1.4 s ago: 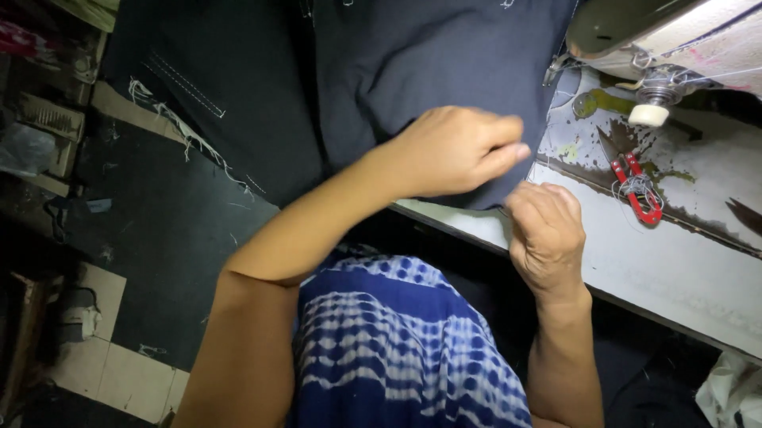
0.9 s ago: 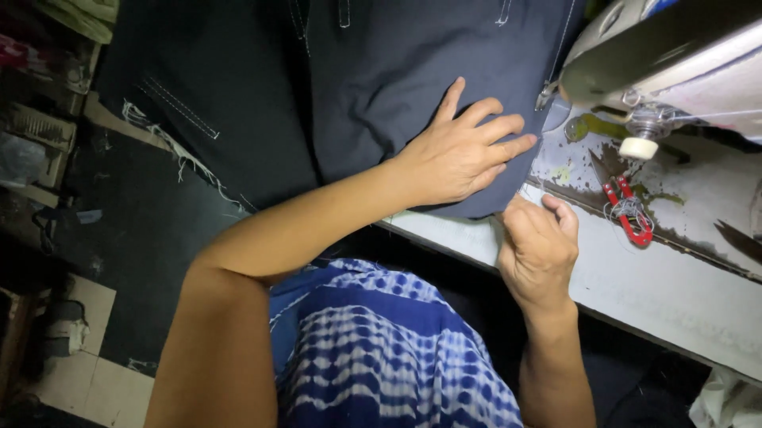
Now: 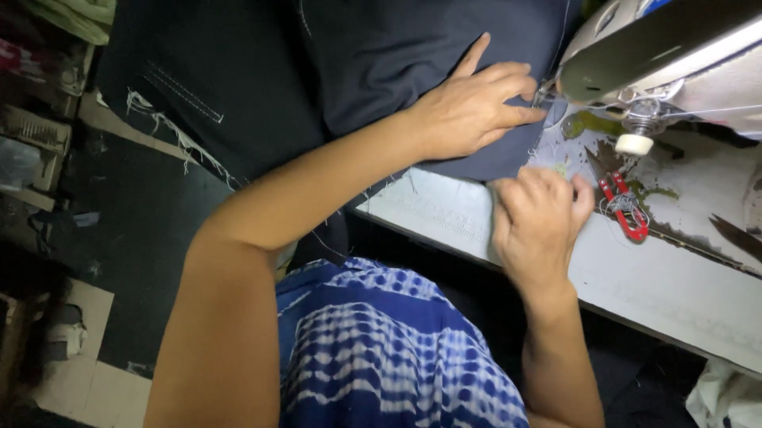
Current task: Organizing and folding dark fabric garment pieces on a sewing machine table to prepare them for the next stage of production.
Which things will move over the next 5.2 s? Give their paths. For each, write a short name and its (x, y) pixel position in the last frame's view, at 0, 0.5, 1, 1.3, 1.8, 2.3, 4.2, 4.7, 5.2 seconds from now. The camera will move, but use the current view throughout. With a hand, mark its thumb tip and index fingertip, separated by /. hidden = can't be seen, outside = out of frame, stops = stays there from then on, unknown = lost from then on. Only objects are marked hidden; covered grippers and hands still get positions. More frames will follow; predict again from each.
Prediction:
dark navy garment with white stitching: (355, 77) (350, 94) (351, 93) (352, 93) (352, 93) (354, 96) hidden hidden (221, 76)
red thread snips: (620, 202) (620, 202) (620, 202) (620, 202) (620, 202) (620, 202) (620, 202) (605, 187) (550, 174)
left hand: (506, 125)/(540, 117) (492, 167)/(497, 159) (496, 178)/(497, 170) (491, 178)/(497, 164) (483, 170)/(484, 165) (507, 181)/(503, 178) unknown
right hand: (503, 192)/(496, 191) (533, 220)/(516, 214) (536, 212)/(515, 193) (533, 206)/(512, 192) (536, 205)/(514, 195) (540, 207)/(515, 194) (677, 241)/(690, 203) (611, 195)/(604, 184) (532, 177)/(561, 177)

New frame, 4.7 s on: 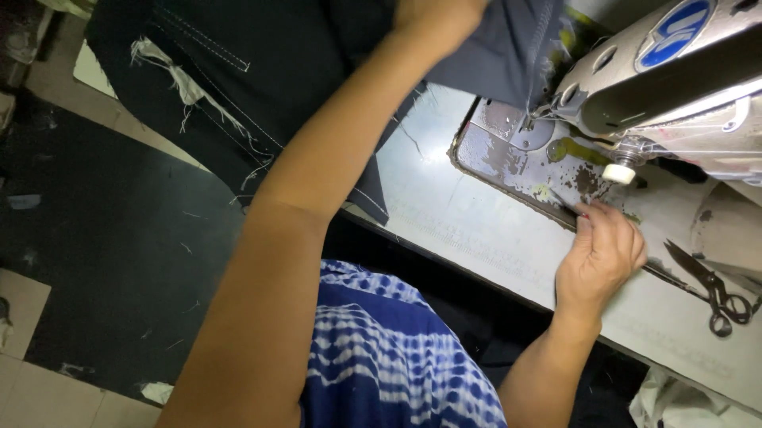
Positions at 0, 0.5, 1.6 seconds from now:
dark navy garment with white stitching: hidden (220, 68) (359, 182)
red thread snips: (583, 212) (538, 197) (592, 331)
right hand: (588, 219)/(582, 209) (520, 197)/(546, 199) (415, 73)/(420, 30)

